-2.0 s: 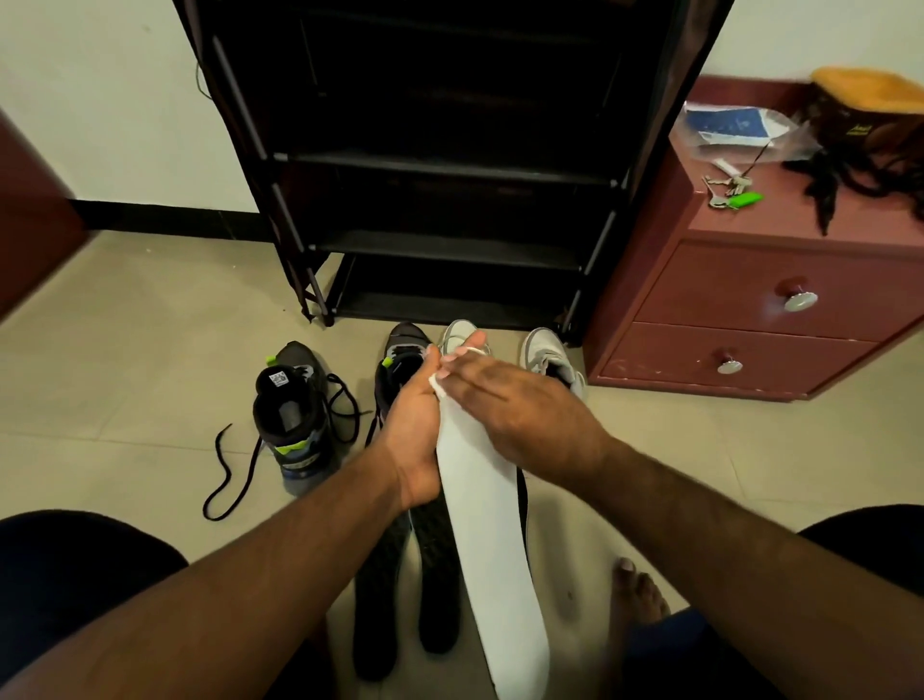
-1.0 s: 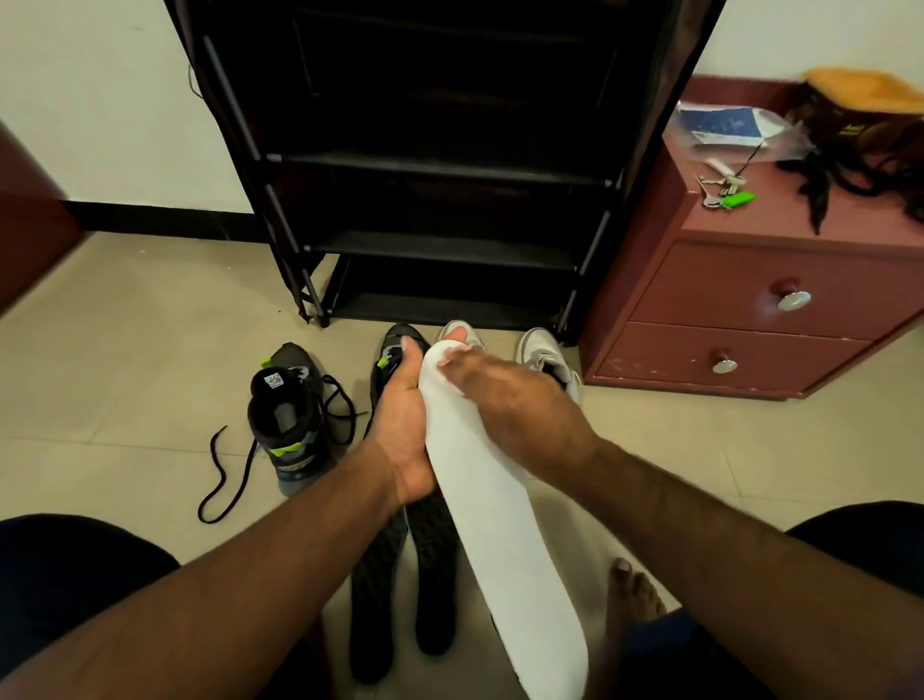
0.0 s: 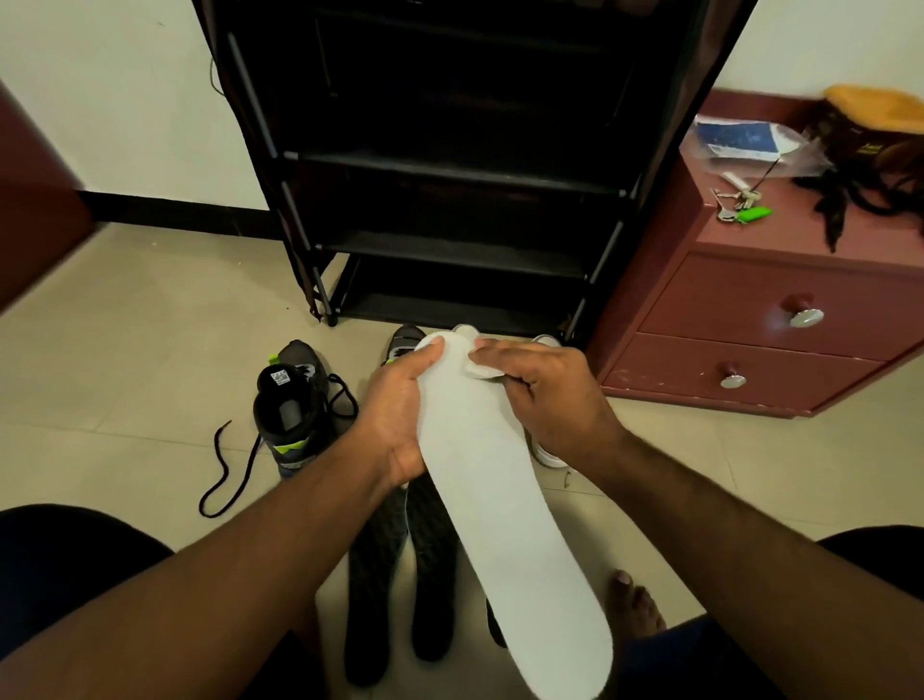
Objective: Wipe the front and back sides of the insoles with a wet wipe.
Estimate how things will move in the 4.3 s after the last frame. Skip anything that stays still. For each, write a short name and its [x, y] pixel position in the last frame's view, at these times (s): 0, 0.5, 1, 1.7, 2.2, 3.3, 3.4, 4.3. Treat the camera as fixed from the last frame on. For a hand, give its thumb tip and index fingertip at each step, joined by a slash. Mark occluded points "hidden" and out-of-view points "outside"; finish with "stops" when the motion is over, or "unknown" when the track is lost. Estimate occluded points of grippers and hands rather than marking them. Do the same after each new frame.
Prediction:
black insole with white underside: [502, 505] [475, 438] [510, 415] [499, 340] [479, 318] [471, 322] [479, 316] [487, 394]
white wet wipe: [481, 365] [480, 380] [489, 354] [485, 377] [488, 369] [503, 360] [493, 380] [500, 385]
left hand: [447, 346]/[478, 356] [391, 314]/[422, 329] [470, 392]/[493, 374] [453, 361]/[478, 353] [451, 366]/[458, 334] [473, 372]/[496, 348] [449, 351]/[502, 367] [469, 376]/[523, 392]
right hand: [501, 369]/[476, 351] [507, 382]/[472, 366] [487, 362]/[487, 350] [505, 384]/[486, 368] [506, 384]/[488, 358] [504, 366]/[488, 353] [495, 384]/[479, 373] [496, 387]/[489, 372]

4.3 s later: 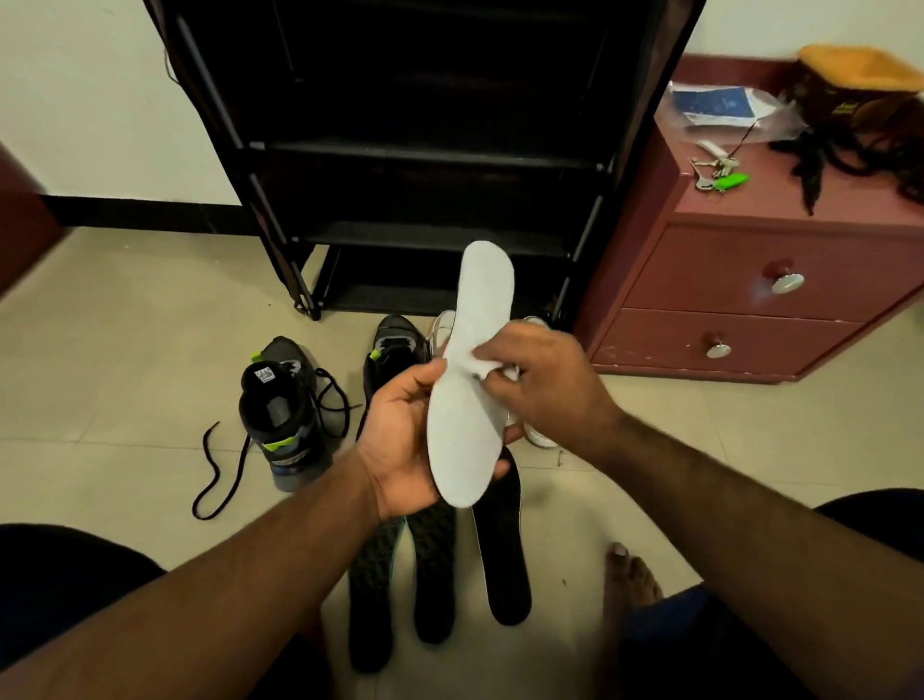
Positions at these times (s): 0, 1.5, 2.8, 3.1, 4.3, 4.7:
black insole with white underside: [471, 378] [462, 382] [476, 423] [462, 409] [461, 473] [456, 482]
white wet wipe: [484, 368] [433, 431] [468, 384] [440, 431] [458, 420] [475, 403]
left hand: [451, 361]/[507, 373] [428, 353]/[505, 389] [445, 356]/[524, 403] [428, 350]/[489, 361] [444, 355]/[510, 390] [458, 361]/[513, 391]
right hand: [480, 371]/[472, 356] [436, 437]/[420, 431] [467, 381]/[451, 373] [443, 432]/[419, 422] [468, 429]/[444, 410] [492, 405]/[468, 383]

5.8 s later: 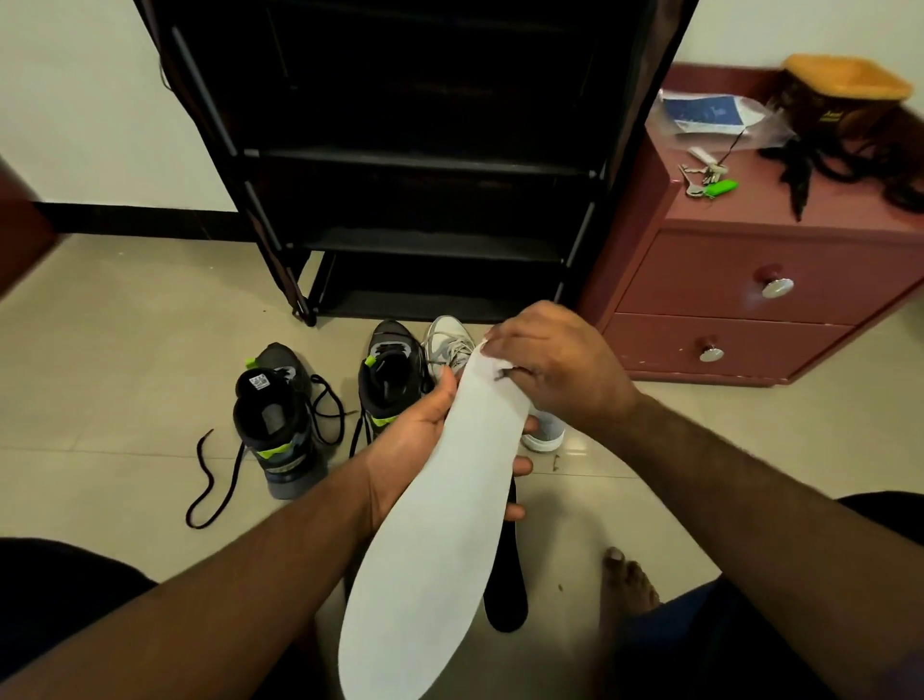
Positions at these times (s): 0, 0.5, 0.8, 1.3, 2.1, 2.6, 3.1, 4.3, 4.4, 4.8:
black insole with white underside: [450, 508] [447, 509] [448, 510] [440, 501] [429, 492] [434, 477] [443, 471] [431, 456] [430, 455] [429, 469]
white wet wipe: [494, 365] [474, 385] [470, 387] [471, 396] [484, 380] [463, 386] [465, 391] [454, 432] [453, 437] [452, 450]
left hand: [448, 363]/[524, 406] [446, 362]/[526, 413] [446, 363]/[523, 411] [428, 354]/[494, 385] [440, 350]/[492, 373] [419, 348]/[446, 343] [403, 346]/[434, 350] [362, 345]/[436, 356] [361, 345]/[434, 354] [374, 358]/[426, 373]
right hand: [501, 365]/[487, 343] [482, 384]/[465, 368] [480, 388]/[463, 371] [486, 402]/[464, 384] [496, 388]/[477, 367] [489, 399]/[465, 379] [478, 396]/[455, 386] [460, 430]/[446, 422] [462, 430]/[445, 420] [456, 447]/[443, 440]

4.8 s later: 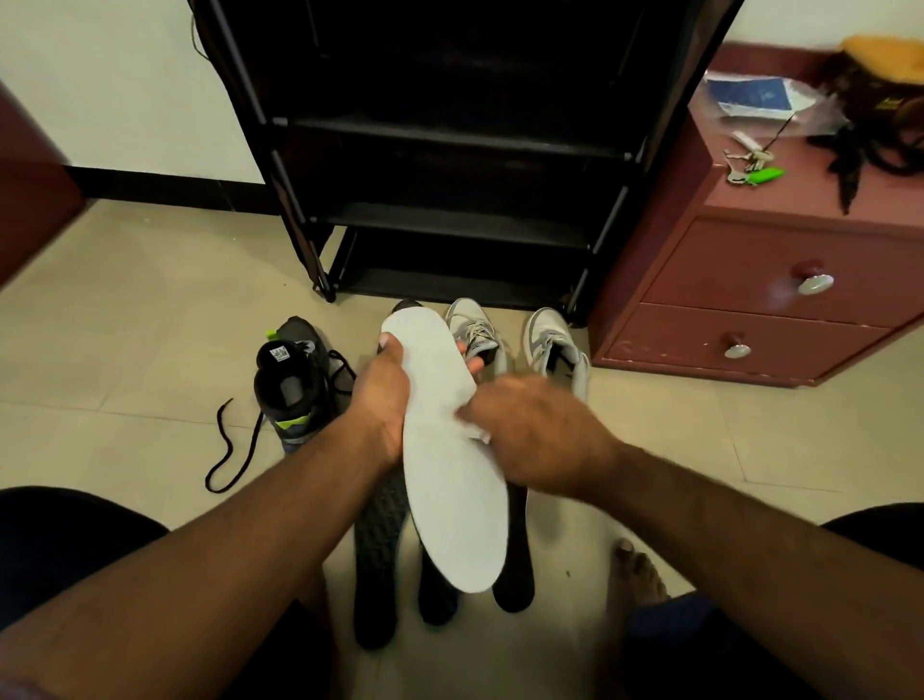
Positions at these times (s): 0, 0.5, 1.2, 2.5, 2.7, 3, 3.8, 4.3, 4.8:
black insole with white underside: [448, 447] [459, 501] [560, 424] [539, 492] [542, 495] [547, 510] [551, 522] stops
black insole with white underside: [517, 537] [517, 537] [517, 537] [517, 537] [517, 537] [549, 440] [584, 524] [502, 501] [489, 483]
white wet wipe: [474, 430] [484, 405] [568, 406] [557, 489] [559, 496] [546, 498] [549, 348] [540, 344] [491, 446]
left hand: [398, 334]/[449, 352] [465, 355]/[487, 366] [544, 440]/[561, 420] [568, 625]/[583, 568] [568, 587]/[585, 567] [500, 494]/[475, 468] [500, 432]/[522, 367] [483, 343]/[552, 369] [459, 356]/[519, 380]
right hand: [479, 426]/[465, 419] [504, 425]/[489, 410] [557, 414]/[547, 429] [558, 486]/[557, 480] [561, 493]/[561, 487] [551, 501]/[549, 495] [543, 350]/[544, 336] [553, 345]/[538, 333] [505, 448]/[490, 436]

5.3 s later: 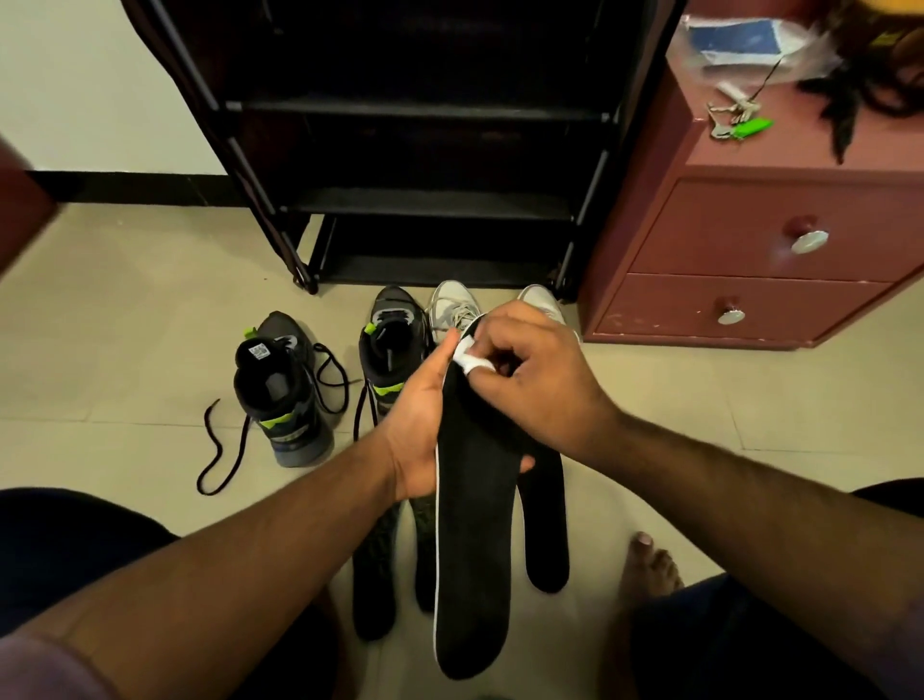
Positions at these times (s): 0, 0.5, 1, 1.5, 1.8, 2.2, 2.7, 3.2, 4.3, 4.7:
black insole with white underside: [475, 494] [490, 487] [494, 476] [468, 474] [466, 470] [454, 479] [455, 466] [473, 470] [484, 481] [499, 453]
white wet wipe: [471, 357] [478, 338] [490, 304] [481, 325] [483, 328] [494, 319] [500, 320] [494, 335] [479, 342] [475, 349]
left hand: [459, 331]/[535, 369] [470, 322]/[540, 354] [442, 313]/[524, 337] [427, 317]/[504, 343] [423, 316]/[497, 345] [428, 316]/[509, 357] [424, 300]/[502, 337] [450, 307]/[523, 340] [456, 315]/[531, 352] [423, 305]/[511, 328]
right hand: [472, 362]/[477, 362] [482, 342]/[469, 333] [485, 304]/[472, 290] [481, 326]/[468, 314] [491, 335]/[481, 326] [518, 314]/[493, 311] [499, 329]/[496, 325] [485, 340]/[484, 345] [475, 338]/[470, 338] [476, 347]/[465, 344]

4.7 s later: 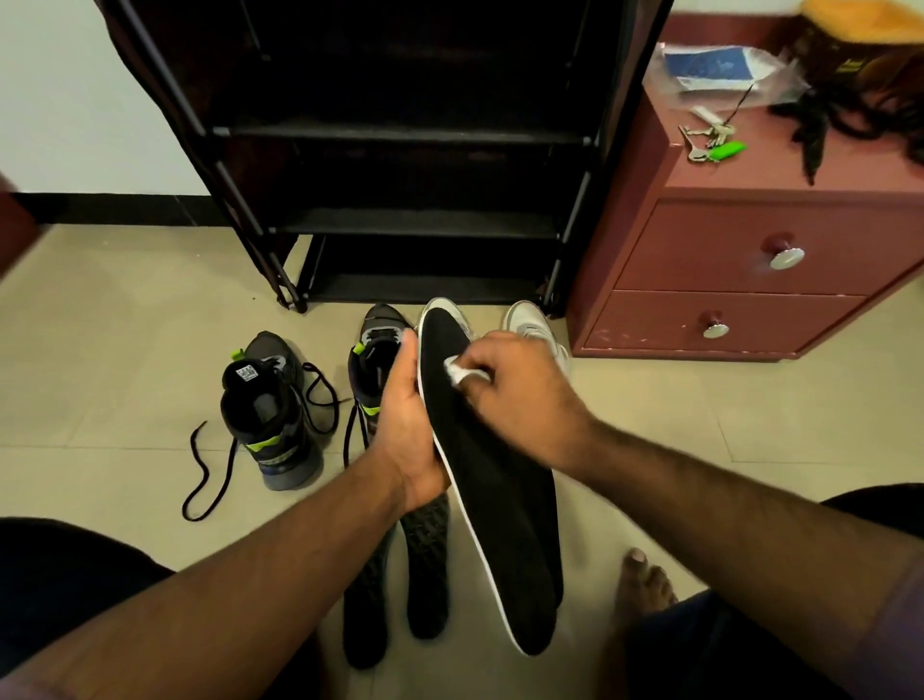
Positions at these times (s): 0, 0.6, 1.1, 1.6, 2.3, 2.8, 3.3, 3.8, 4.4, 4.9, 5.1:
black insole with white underside: [488, 476] [475, 453] [467, 432] [452, 420] [444, 408] [453, 384] [423, 410] [449, 447] [429, 476] [429, 457] [413, 414]
white wet wipe: [462, 372] [434, 395] [461, 370] [462, 370] [456, 384] [480, 347] [412, 394] [421, 435] [431, 369] [414, 390] [383, 458]
left hand: [410, 330]/[498, 350] [387, 323]/[455, 320] [376, 310]/[443, 315] [347, 302]/[412, 302] [332, 307]/[396, 299] [328, 287]/[415, 299] [340, 337]/[451, 337] [404, 347]/[491, 377] [401, 387]/[474, 409] [399, 384]/[466, 412] [378, 364]/[448, 387]
right hand: [463, 370]/[453, 367] [458, 409]/[438, 409] [468, 370]/[457, 367] [459, 370]/[452, 368] [443, 381]/[444, 384] [469, 344]/[469, 353] [437, 398]/[412, 396] [443, 431]/[419, 431] [450, 371]/[426, 364] [425, 396]/[408, 393] [415, 460]/[387, 464]

